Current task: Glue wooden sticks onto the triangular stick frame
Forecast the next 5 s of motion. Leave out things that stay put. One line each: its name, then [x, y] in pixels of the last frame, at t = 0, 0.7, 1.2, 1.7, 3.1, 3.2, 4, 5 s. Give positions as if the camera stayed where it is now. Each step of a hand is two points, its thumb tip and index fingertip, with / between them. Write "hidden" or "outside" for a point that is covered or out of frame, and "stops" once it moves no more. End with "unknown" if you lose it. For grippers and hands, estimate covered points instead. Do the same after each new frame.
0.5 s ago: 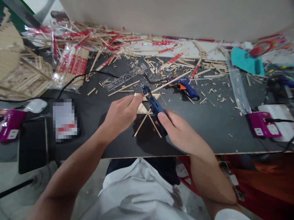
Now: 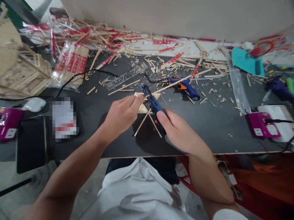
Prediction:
blue cutting pliers: [154, 106] [153, 105] [152, 104] [151, 102] [198, 110] [194, 112] [199, 113] [199, 113]
left hand: [139, 102]/[142, 102] [139, 103]/[142, 102] [137, 102]/[142, 101] [134, 103]/[141, 99] [135, 99]/[142, 98] [132, 101]/[142, 98] [139, 98]/[143, 97] [139, 100]/[141, 101]
right hand: [158, 111]/[155, 119] [156, 111]/[155, 121] [154, 110]/[158, 125] [152, 109]/[156, 121] [195, 117]/[208, 110] [192, 118]/[205, 111] [148, 103]/[148, 102] [150, 99]/[146, 102]

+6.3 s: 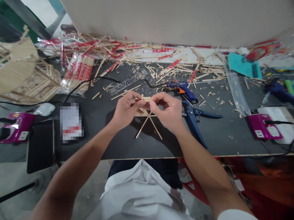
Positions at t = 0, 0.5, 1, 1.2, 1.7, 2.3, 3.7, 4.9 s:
blue hot glue gun: [185, 90] [185, 90] [184, 88] [183, 88] [189, 78] [182, 84] [164, 99] [184, 96]
short cut wooden stick piece: [141, 100] [134, 93] [136, 95] [141, 104] [153, 113] [127, 84] [134, 92] [135, 92]
left hand: [148, 101]/[139, 102] [138, 90]/[136, 93] [135, 98]/[138, 95] [142, 105]/[145, 105] [143, 112]/[151, 113] [125, 85]/[126, 82] [132, 96]/[133, 93] [133, 95]/[133, 94]
right hand: [151, 103]/[151, 105] [156, 104]/[160, 112] [181, 93]/[185, 87] [178, 95]/[184, 89] [187, 91]/[192, 82] [168, 95]/[180, 96] [164, 107]/[166, 106] [177, 104]/[184, 102]

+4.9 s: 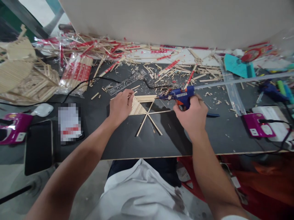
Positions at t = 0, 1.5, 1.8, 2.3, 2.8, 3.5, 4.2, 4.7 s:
blue hot glue gun: [182, 96] [178, 99] [187, 91] [184, 89] [187, 93] stops
short cut wooden stick piece: [135, 92] [135, 93] [136, 93] [140, 98] [146, 101] stops
left hand: [132, 96]/[132, 95] [132, 96]/[132, 94] [133, 95]/[134, 92] [141, 100]/[142, 97] [143, 101]/[142, 99] [144, 108]/[139, 100] [145, 109]/[141, 102] [143, 108]/[141, 104]
right hand: [176, 104]/[182, 102] [178, 107]/[179, 104] [180, 101]/[188, 95] [177, 89]/[183, 87] [151, 100]/[149, 102] [152, 100]/[150, 103] [150, 100]/[148, 104] [150, 101]/[148, 104]

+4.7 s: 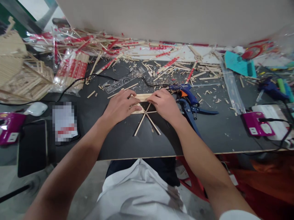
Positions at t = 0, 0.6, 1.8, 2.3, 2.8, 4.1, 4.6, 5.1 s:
left hand: [141, 107]/[139, 103] [143, 107]/[140, 102] [141, 106]/[139, 101] [141, 106]/[137, 105] [141, 106]/[137, 103] [135, 99]/[131, 93] [117, 92]/[118, 96] [116, 90]/[120, 87]
right hand: [148, 100]/[147, 103] [152, 99]/[150, 100] [148, 101]/[146, 103] [146, 100]/[146, 103] [146, 100]/[146, 103] [150, 99]/[155, 101] stops

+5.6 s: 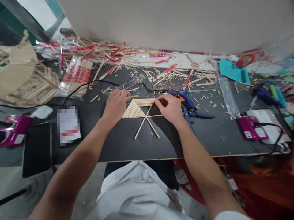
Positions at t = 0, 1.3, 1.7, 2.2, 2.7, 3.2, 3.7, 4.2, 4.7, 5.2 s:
short wooden stick: [133, 96] [139, 106] [131, 97] [125, 99] stops
medium wooden stick: hidden hidden hidden [157, 84] [162, 75] [152, 105] [149, 106] [149, 106] [163, 96] [164, 99]
left hand: [129, 97]/[129, 99] [140, 107]/[139, 105] [128, 100]/[128, 101] [147, 115]/[149, 116] outside/[192, 207] [134, 98]/[137, 98] [137, 102]/[138, 103] [137, 103]/[138, 103] [138, 102]/[139, 103] [140, 102]/[140, 104]
right hand: [155, 101]/[156, 103] [146, 107]/[146, 108] [162, 84]/[159, 86] [158, 81]/[160, 81] [165, 70]/[164, 72] [155, 103]/[153, 105] [156, 107]/[154, 108] [155, 108]/[154, 109] [158, 98]/[162, 99] [158, 99]/[161, 98]

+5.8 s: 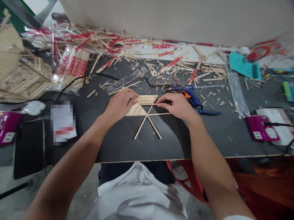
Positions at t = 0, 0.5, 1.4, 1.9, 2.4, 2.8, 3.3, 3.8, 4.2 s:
left hand: [138, 100]/[139, 98] [138, 100]/[138, 100] [137, 101]/[138, 102] [143, 142]/[155, 135] [150, 128]/[156, 118] [137, 97]/[138, 99] [141, 101]/[138, 99] [141, 101]/[138, 100] [139, 102]/[137, 100]

